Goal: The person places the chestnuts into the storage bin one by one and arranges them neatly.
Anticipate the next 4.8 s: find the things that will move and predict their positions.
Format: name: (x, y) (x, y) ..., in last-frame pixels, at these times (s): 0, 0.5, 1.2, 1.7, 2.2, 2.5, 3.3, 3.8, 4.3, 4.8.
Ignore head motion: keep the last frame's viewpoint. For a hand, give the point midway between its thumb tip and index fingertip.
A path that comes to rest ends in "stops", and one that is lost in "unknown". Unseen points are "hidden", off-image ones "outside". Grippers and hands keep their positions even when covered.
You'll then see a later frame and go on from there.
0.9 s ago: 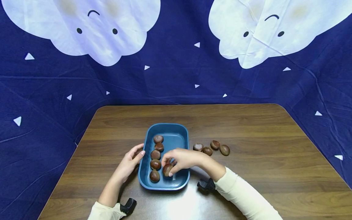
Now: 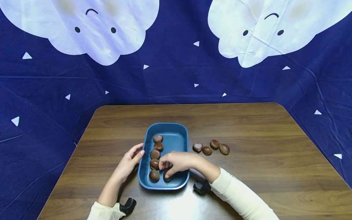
brown chestnut: (224, 149) (224, 149) (224, 149) (224, 149) (224, 148) (224, 148) (224, 144) (213, 140) (194, 142) (177, 147)
right hand: (164, 174) (163, 160) (197, 143) (220, 141) (224, 148) (223, 149) (224, 143) (212, 140) (194, 142) (174, 149)

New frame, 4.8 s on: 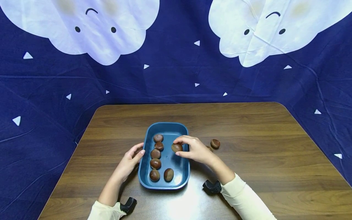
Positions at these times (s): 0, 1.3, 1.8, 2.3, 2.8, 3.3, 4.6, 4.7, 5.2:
brown chestnut: (177, 147) (170, 164) stops
brown chestnut: (215, 144) (215, 144) (215, 144) (215, 144) (215, 144) (215, 144) (213, 140) (214, 139) (205, 136)
right hand: (175, 149) (167, 164) (166, 155) (182, 145) (204, 139) (215, 140) (215, 140) (215, 139) (207, 135)

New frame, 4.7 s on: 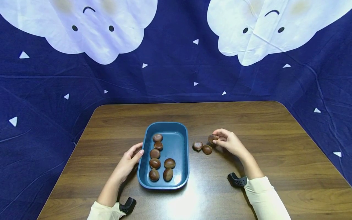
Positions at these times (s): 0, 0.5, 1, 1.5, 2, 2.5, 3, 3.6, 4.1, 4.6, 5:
brown chestnut: (213, 139) (205, 135) (184, 136) (171, 144) (168, 153) stops
right hand: (214, 139) (206, 134) (185, 135) (169, 144) (168, 153) (168, 153) (166, 143) (190, 135) (203, 143) (205, 150) (205, 149)

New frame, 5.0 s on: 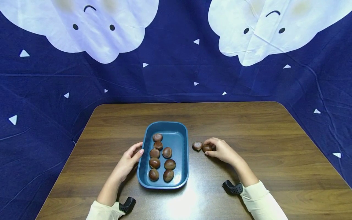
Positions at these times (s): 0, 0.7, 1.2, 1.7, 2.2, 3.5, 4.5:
brown chestnut: (207, 149) (201, 139) (181, 136) (169, 140) (168, 144) stops
right hand: (205, 149) (200, 139) (179, 137) (166, 141) (165, 143) (189, 134) (196, 144)

